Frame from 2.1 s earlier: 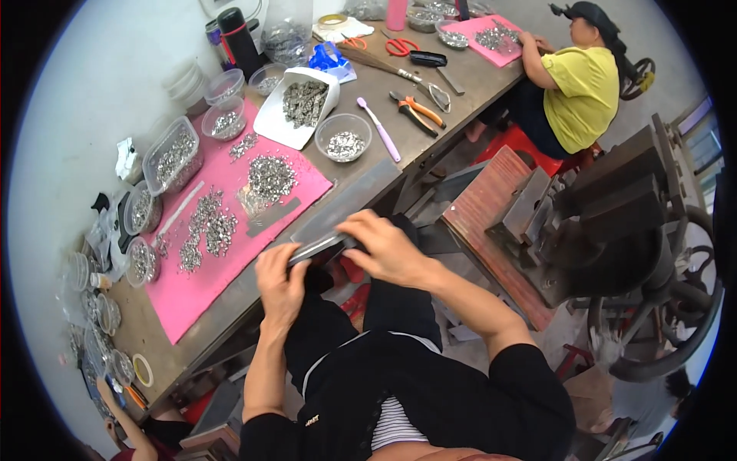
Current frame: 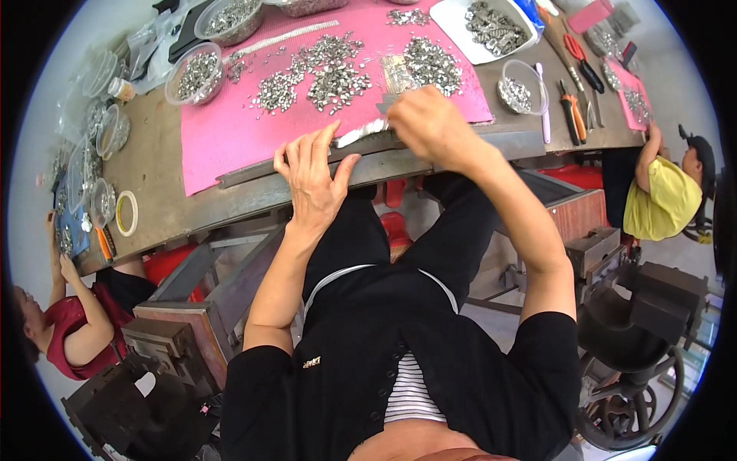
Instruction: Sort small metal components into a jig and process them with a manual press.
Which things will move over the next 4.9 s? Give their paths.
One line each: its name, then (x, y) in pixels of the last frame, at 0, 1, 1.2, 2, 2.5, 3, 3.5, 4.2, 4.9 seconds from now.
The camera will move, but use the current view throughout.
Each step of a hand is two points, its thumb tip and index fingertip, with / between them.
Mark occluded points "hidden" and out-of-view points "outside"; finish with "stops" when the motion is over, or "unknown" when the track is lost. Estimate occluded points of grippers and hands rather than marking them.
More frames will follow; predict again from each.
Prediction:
hinged dark steel jig: (346, 148) (356, 145) (356, 145) (341, 148) (345, 147) (335, 149) (329, 153) (332, 151) (336, 149)
left hand: (355, 156)/(337, 122) (401, 90)/(400, 85) (401, 89)/(400, 84) (357, 108)/(357, 103) (354, 112)/(349, 109) (365, 136)/(361, 132) (362, 138)/(361, 132) (370, 139)/(368, 134) (377, 139)/(370, 126)
right hand: (403, 118)/(399, 110) (441, 100)/(440, 95) (442, 102)/(442, 97) (387, 137)/(392, 132) (429, 97)/(428, 92) (407, 112)/(409, 108) (381, 138)/(382, 131) (519, 83)/(517, 76) (459, 103)/(458, 97)

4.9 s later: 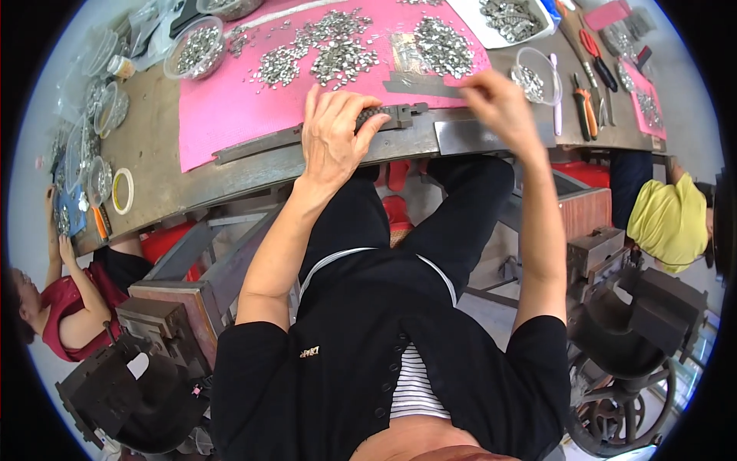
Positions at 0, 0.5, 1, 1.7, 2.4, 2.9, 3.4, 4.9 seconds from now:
hinged dark steel jig: (340, 127) (344, 124) (342, 126) (343, 125) (334, 129) (313, 131) stops
left hand: (383, 118)/(376, 104) (381, 111)/(371, 92) (370, 106)/(370, 89) (335, 102)/(328, 78) (338, 125)/(316, 90) (288, 98)/(285, 94) (300, 95)/(292, 94) (283, 94)/(280, 90)
right hand: (470, 87)/(470, 81) (450, 93)/(449, 87) (434, 97)/(436, 92) (411, 126)/(401, 110) (395, 104)/(384, 86) (319, 74)/(316, 68) (329, 82)/(331, 77) (347, 96)/(340, 89)

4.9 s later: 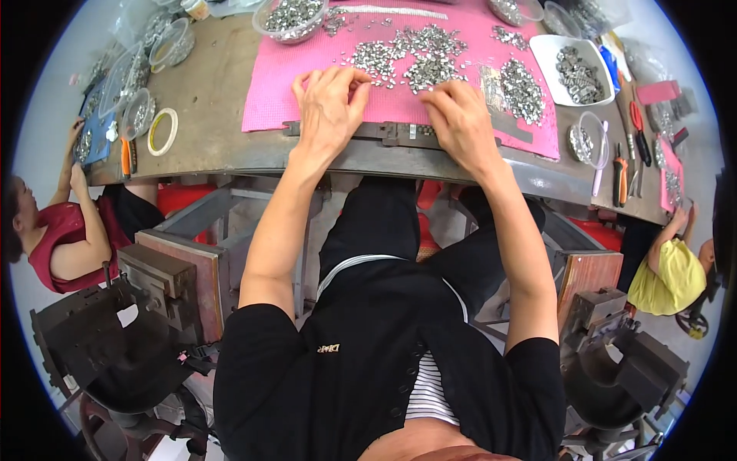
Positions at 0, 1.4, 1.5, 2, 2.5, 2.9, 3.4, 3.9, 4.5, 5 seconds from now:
hinged dark steel jig: (388, 134) (388, 134) (388, 134) (388, 134) (399, 136) (390, 134) (390, 134) (390, 134) (399, 136) (404, 134)
left hand: (367, 87)/(365, 82) (371, 91)/(370, 84) (368, 93)/(366, 86) (367, 95)/(367, 89) (432, 135)/(432, 128) (378, 89)/(375, 85) (375, 87)/(368, 79) (382, 87)/(381, 84) (435, 131)/(436, 125) (399, 135)/(390, 120)
right hand: (428, 109)/(424, 100) (406, 82)/(407, 78) (399, 79)/(402, 77) (426, 95)/(427, 91) (447, 141)/(450, 132) (445, 130)/(443, 120) (393, 85)/(396, 80) (441, 104)/(445, 103) (459, 142)/(460, 134) (474, 154)/(485, 134)

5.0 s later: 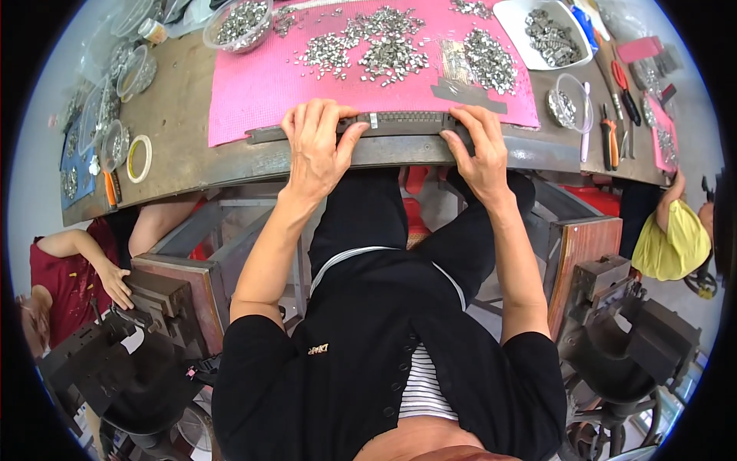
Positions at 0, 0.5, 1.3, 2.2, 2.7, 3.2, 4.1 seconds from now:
left hand: (363, 126)/(351, 112) (364, 141)/(355, 135) (383, 103)/(383, 72) (379, 99)/(364, 93) (376, 98)/(369, 93) (366, 94)/(368, 91) (379, 90)/(379, 85)
right hand: (446, 133)/(454, 111) (444, 140)/(456, 124) (409, 94)/(401, 72) (427, 87)/(422, 77) (414, 89)/(419, 84) stops

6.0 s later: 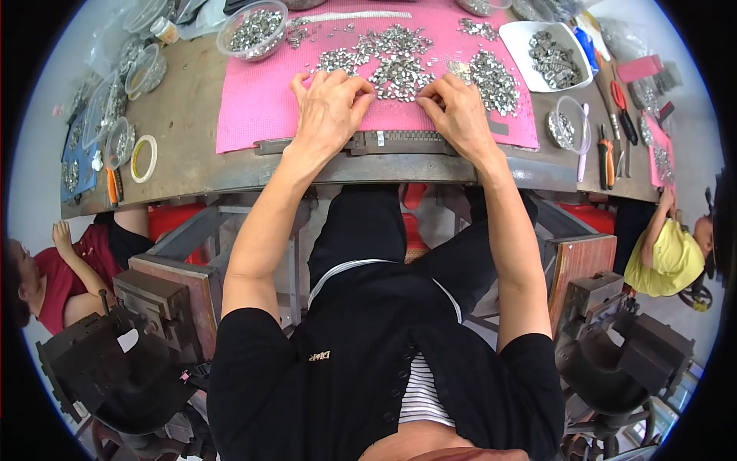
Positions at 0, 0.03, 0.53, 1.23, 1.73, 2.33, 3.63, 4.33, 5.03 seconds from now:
hinged dark steel jig: (371, 143) (371, 143) (371, 143) (377, 144) (382, 144) (382, 144) (382, 144) (389, 143) (374, 141)
left hand: (369, 97)/(368, 92) (370, 97)/(368, 92) (381, 106)/(378, 101) (402, 139)/(403, 128) (411, 109)/(404, 76) (387, 114)/(383, 105) (393, 112)/(393, 107) (409, 127)/(404, 120) (404, 97)/(409, 93)
right hand: (424, 99)/(427, 94) (422, 100)/(426, 95) (415, 100)/(418, 96) (423, 138)/(425, 131) (425, 104)/(419, 82) (438, 112)/(431, 105) (417, 110)/(417, 102) (432, 135)/(437, 129) (453, 121)/(454, 115)

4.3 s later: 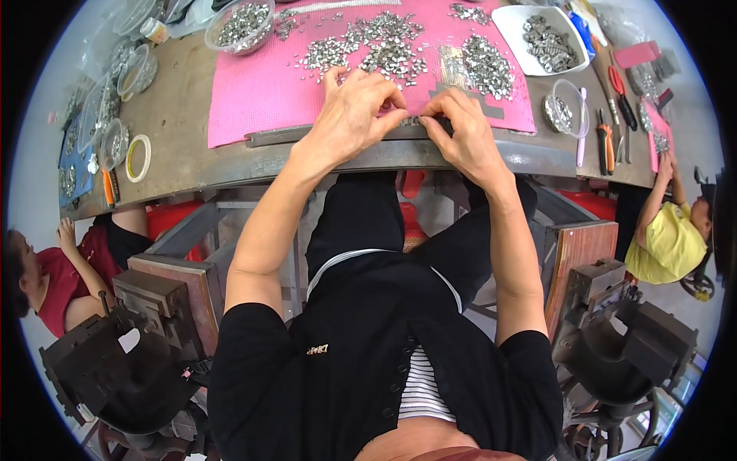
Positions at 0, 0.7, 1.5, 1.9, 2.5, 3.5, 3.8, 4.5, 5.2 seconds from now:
hinged dark steel jig: (380, 130) (366, 129) (365, 130) (368, 129) (370, 129) (361, 129) (392, 124) (415, 134) (410, 139)
left hand: (401, 114)/(395, 107) (395, 84)/(400, 80) (396, 86)/(397, 81) (423, 118)/(422, 111) (420, 125)/(422, 117) (288, 147)/(276, 126) (338, 157)/(340, 106) (414, 144)/(425, 123) (419, 145)/(424, 121)
right hand: (424, 121)/(429, 114) (445, 106)/(446, 100) (421, 121)/(425, 112) (454, 110)/(456, 105) (443, 116)/(445, 111) (422, 122)/(449, 102) (466, 125)/(481, 114) (468, 125)/(463, 128) (445, 32)/(447, 31)

